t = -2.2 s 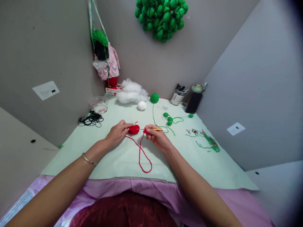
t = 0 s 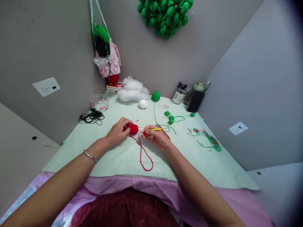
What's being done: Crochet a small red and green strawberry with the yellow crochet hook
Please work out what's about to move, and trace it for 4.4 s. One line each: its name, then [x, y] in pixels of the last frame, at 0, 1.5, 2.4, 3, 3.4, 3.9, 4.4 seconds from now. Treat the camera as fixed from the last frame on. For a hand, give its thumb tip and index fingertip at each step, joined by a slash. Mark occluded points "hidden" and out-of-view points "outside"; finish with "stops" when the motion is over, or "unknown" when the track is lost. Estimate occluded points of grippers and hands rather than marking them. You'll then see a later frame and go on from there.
yellow crochet hook: [156, 129] [149, 128] [156, 126] [180, 145] [177, 152] [174, 154] [174, 151]
small red crochet piece: [144, 134] [144, 138] [151, 135] [167, 159] [158, 149] [153, 149] [153, 150]
small red yarn ball: [134, 129] [137, 133] [126, 106] stops
loose coil of red yarn: [127, 127] [129, 134] [120, 121] stops
left hand: [130, 128]/[133, 126] [135, 126]/[135, 125] [124, 113]/[121, 107] [136, 120]/[152, 134] [161, 151]/[158, 133] [156, 148]/[153, 135] [154, 147]/[153, 135]
right hand: [144, 131]/[145, 131] [139, 133]/[143, 134] [146, 129]/[149, 131] [168, 143]/[166, 150] [160, 145]/[162, 145] [155, 148]/[156, 147] [157, 148]/[157, 146]

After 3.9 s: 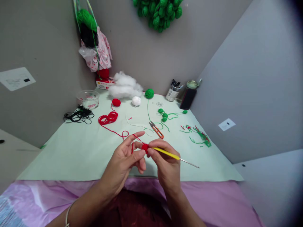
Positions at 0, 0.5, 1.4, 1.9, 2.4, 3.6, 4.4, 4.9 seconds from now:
yellow crochet hook: [167, 153] [166, 150] [169, 151] [167, 152] [176, 157] [171, 146] [178, 152] [177, 154]
left hand: [148, 148]/[145, 133] [146, 146]/[146, 134] [150, 150]/[145, 134] [150, 151]/[144, 134] [147, 145]/[146, 134] [151, 150]/[149, 139] [147, 148]/[147, 139] [147, 148]/[145, 138]
right hand: [147, 148]/[148, 146] [149, 147]/[149, 146] [152, 147]/[150, 145] [152, 148]/[149, 146] [158, 150]/[152, 148] [159, 144]/[154, 145] [162, 148]/[157, 148] [161, 150]/[155, 151]

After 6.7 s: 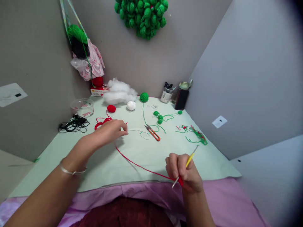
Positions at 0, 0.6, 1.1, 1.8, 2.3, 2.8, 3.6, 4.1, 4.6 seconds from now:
yellow crochet hook: [188, 161] [184, 165] [181, 162] [167, 147] [164, 152] [165, 150] [146, 158] [208, 167] [163, 151]
small red crochet piece: [180, 182] [176, 185] [174, 179] [157, 154] [155, 164] [156, 162] [140, 173] [151, 168] [162, 163]
white yarn strand: [135, 130] [135, 130] [135, 130] [135, 130] [135, 130] [131, 131] [120, 144] [144, 148] [130, 143]
green yarn strand: [144, 118] [144, 118] [141, 122] [128, 114] [149, 120] stops
left hand: [127, 132]/[126, 133] [152, 132]/[151, 127] [139, 119]/[137, 115] [118, 121]/[119, 116] [128, 122]/[126, 123] [134, 124]/[134, 126] [128, 121]/[126, 123] [91, 117]/[91, 115] [122, 125]/[127, 120]
right hand: [181, 178]/[183, 179] [177, 181]/[176, 180] [174, 176]/[173, 175] [157, 149]/[157, 149] [155, 158]/[155, 158] [155, 156]/[153, 152] [138, 170]/[137, 169] [214, 192]/[207, 202] [160, 156]/[158, 155]

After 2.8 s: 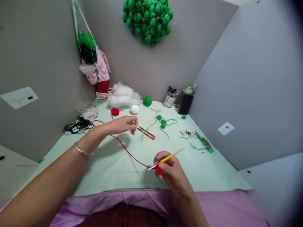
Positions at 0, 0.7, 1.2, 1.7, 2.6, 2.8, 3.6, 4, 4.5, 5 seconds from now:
yellow crochet hook: [168, 158] [148, 165] [215, 179] [166, 159] [154, 163] [154, 162] [156, 161] [159, 166] [168, 165] [169, 189]
small red crochet piece: [159, 170] [142, 181] [154, 176] [165, 171] [148, 180] [147, 178] [152, 173] [155, 182] [155, 175] [147, 169]
white yarn strand: [134, 136] [124, 152] [149, 158] [134, 149] [140, 155] [133, 152] [131, 156] [139, 160] [135, 154] [140, 158]
left hand: [137, 129]/[137, 131] [131, 126]/[129, 128] [96, 122]/[95, 119] [125, 130]/[130, 124] [147, 155]/[152, 154] [141, 151]/[143, 143] [129, 149]/[125, 151] [148, 154]/[148, 170] [144, 152]/[146, 148] [149, 164]/[150, 148]
right hand: [158, 164]/[156, 159] [140, 177]/[139, 176] [223, 208]/[214, 218] [163, 164]/[161, 163] [145, 173]/[143, 170] [144, 173]/[144, 169] [148, 166]/[146, 169] [151, 173]/[149, 174] [153, 167]/[155, 167] [154, 169]/[148, 165]

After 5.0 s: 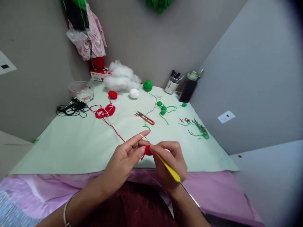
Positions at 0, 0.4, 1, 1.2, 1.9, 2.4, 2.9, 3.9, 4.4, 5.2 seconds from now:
yellow crochet hook: [169, 169] [173, 166] [175, 161] [179, 146] [173, 147] [178, 142] [173, 142] [186, 146] [188, 148] [190, 152]
left hand: [150, 145]/[151, 131] [152, 146]/[151, 133] [149, 143]/[152, 133] [147, 143]/[149, 134] [150, 144]/[149, 134] [148, 144]/[149, 135] [151, 148]/[150, 135] [149, 147]/[151, 139] [149, 147]/[150, 143] [150, 148]/[150, 147]
right hand: [154, 151]/[150, 146] [153, 151]/[148, 150] [153, 150]/[149, 147] [164, 143]/[158, 144] [159, 143]/[152, 143] [167, 140]/[161, 142] [162, 139]/[157, 141] [172, 144]/[163, 147] [175, 145]/[166, 148] [174, 147]/[164, 149]

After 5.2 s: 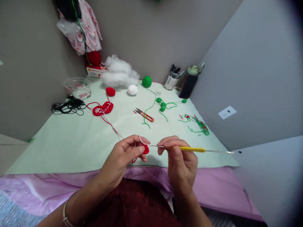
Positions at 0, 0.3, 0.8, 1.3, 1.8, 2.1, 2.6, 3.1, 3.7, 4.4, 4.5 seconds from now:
yellow crochet hook: [190, 149] [190, 151] [187, 164] [183, 159] [188, 148] [191, 161] [190, 154] [189, 147] [194, 172] [191, 171] [192, 170]
left hand: [148, 146]/[149, 145] [149, 146]/[148, 145] [150, 145]/[150, 143] [153, 147]/[153, 133] [150, 145]/[154, 136] [151, 147]/[153, 136] stops
right hand: [173, 145]/[164, 147] [171, 146]/[162, 148] [164, 153]/[156, 150] [163, 150]/[155, 147] [172, 146]/[162, 148] [170, 152]/[160, 152] [169, 150]/[161, 150] [173, 146]/[163, 151] [167, 159]/[157, 157] stops

